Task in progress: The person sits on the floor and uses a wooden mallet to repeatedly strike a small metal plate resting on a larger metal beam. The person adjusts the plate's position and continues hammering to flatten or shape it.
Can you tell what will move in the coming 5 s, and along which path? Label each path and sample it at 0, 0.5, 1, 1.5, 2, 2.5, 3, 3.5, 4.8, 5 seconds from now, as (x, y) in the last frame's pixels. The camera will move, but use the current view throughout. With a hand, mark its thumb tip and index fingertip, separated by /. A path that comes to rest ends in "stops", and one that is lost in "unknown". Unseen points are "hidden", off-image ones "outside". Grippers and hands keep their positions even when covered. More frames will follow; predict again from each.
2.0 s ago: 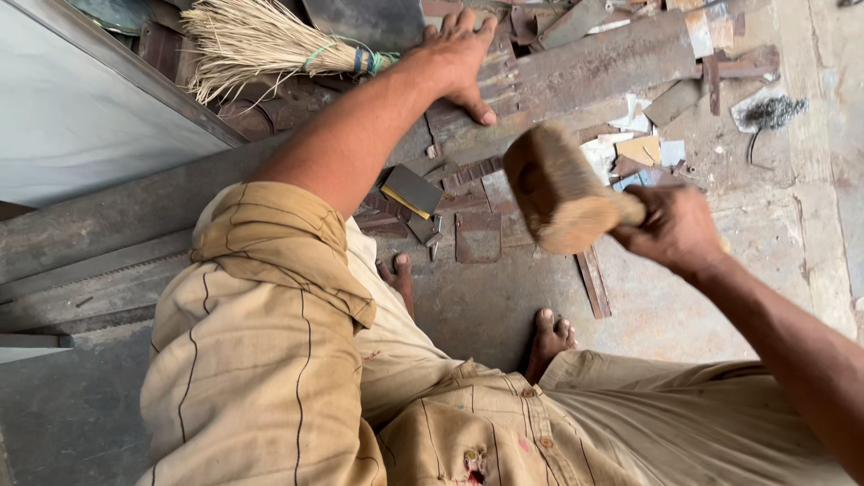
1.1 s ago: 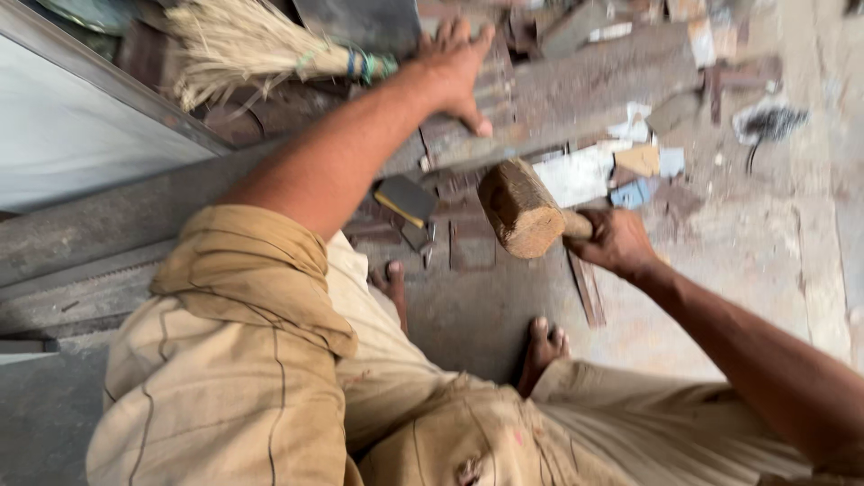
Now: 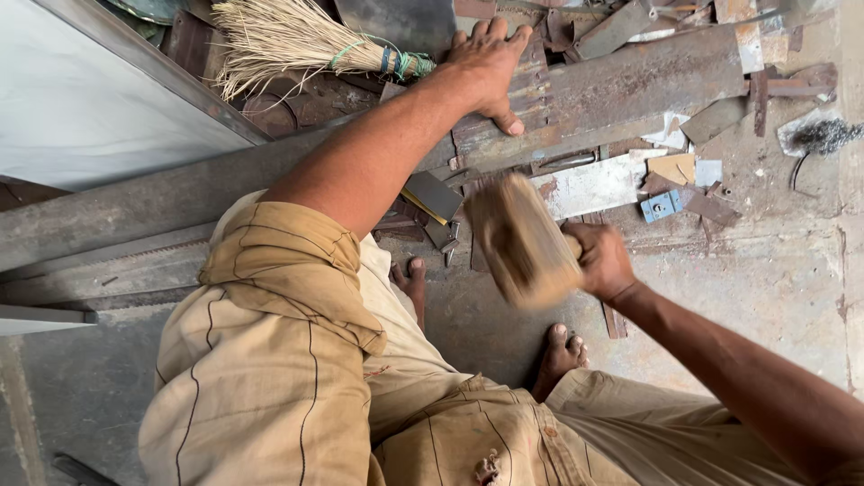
wooden mallet: (532, 242) (545, 265) (563, 256) (539, 207) (513, 251) (583, 238) (586, 301) (599, 287) (545, 239) (531, 258)
right hand: (548, 251)/(552, 237) (568, 275)/(578, 257) (576, 249)/(588, 232) (558, 229)/(567, 220) (548, 242)/(548, 227) (596, 224)/(612, 210) (640, 312)/(649, 311) (650, 278)/(607, 261) (585, 262)/(585, 243) (567, 275)/(561, 251)

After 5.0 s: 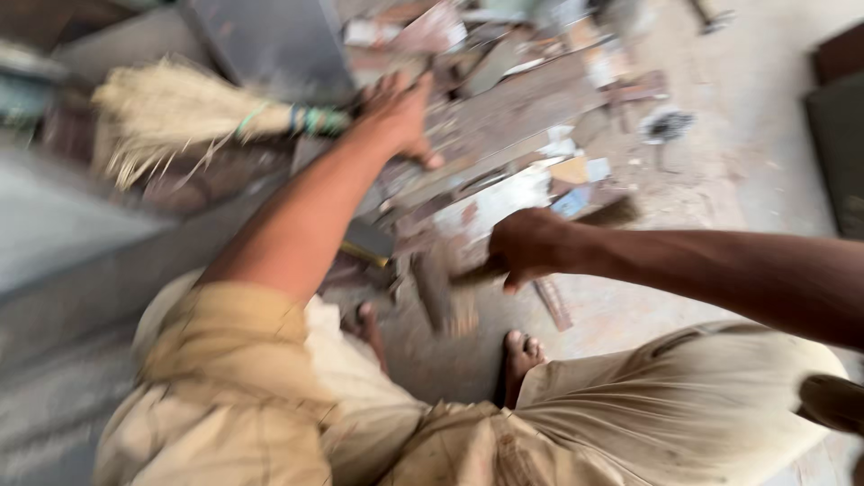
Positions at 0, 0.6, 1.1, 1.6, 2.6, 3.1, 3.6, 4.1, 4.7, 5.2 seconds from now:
wooden mallet: (473, 277) (480, 314) (529, 323) (681, 194) (454, 123) (426, 154) (492, 122) (585, 68) (518, 133) (488, 142)
rusty reddish-brown metal plate: (416, 135) (394, 138) (477, 236) (412, 172) (444, 191) (449, 196) stops
left hand: (432, 172)/(422, 72) (415, 162)/(407, 61) (466, 238)/(491, 213) (438, 207)/(449, 189) (472, 220)/(475, 191) (475, 216)/(475, 191) (473, 221)/(474, 194) (471, 220)/(473, 194) (475, 218)/(474, 193) (476, 221)/(482, 193)
right hand: (507, 285)/(497, 264) (510, 334)/(523, 316) (562, 335)/(569, 323) (720, 287)/(725, 236) (515, 199)/(528, 187) (488, 207)/(508, 201) (552, 175)/(570, 157) (584, 131)/(605, 106) (565, 195)/(583, 184) (543, 218)/(566, 187)

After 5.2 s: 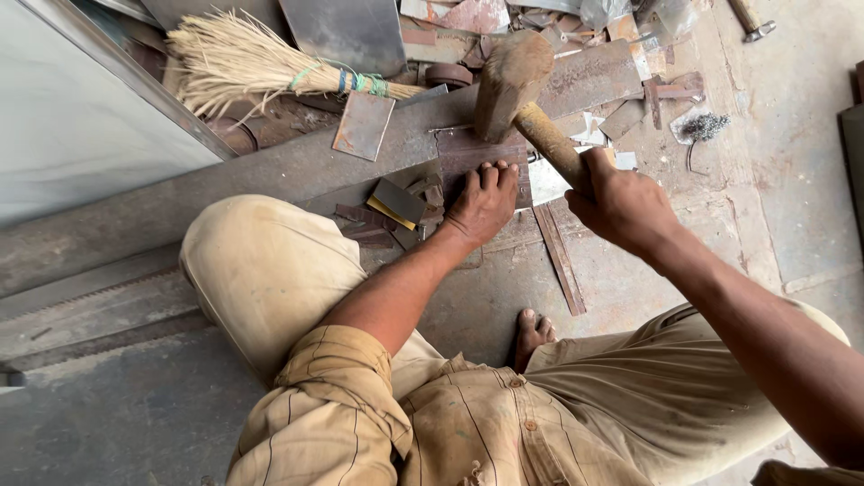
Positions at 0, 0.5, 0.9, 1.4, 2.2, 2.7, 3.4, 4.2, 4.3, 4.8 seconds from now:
wooden mallet: (527, 111) (494, 120) (537, 76) (518, 81) (555, 83) (564, 99) (523, 111) (692, 66) (673, 81) (542, 112)
rusty reddish-brown metal plate: (483, 166) (480, 167) (482, 165) (479, 167) (481, 165) (478, 166) (489, 168) (444, 90) (446, 94) (439, 103)
left hand: (502, 194)/(511, 167) (496, 198)/(508, 170) (492, 198)/(506, 170) (492, 198)/(503, 172) (491, 198)/(503, 172) (487, 197)/(501, 172) (494, 198)/(513, 169) (438, 81)/(428, 46) (441, 80)/(427, 39) (446, 79)/(427, 48)
right hand: (568, 183)/(592, 158) (539, 188)/(555, 147) (550, 194)/(576, 178) (538, 188)/(560, 170) (572, 190)/(597, 183) (567, 206)/(586, 192) (555, 205)/(572, 201) (617, 159)/(631, 157) (600, 162)/(603, 171) (543, 188)/(556, 176)

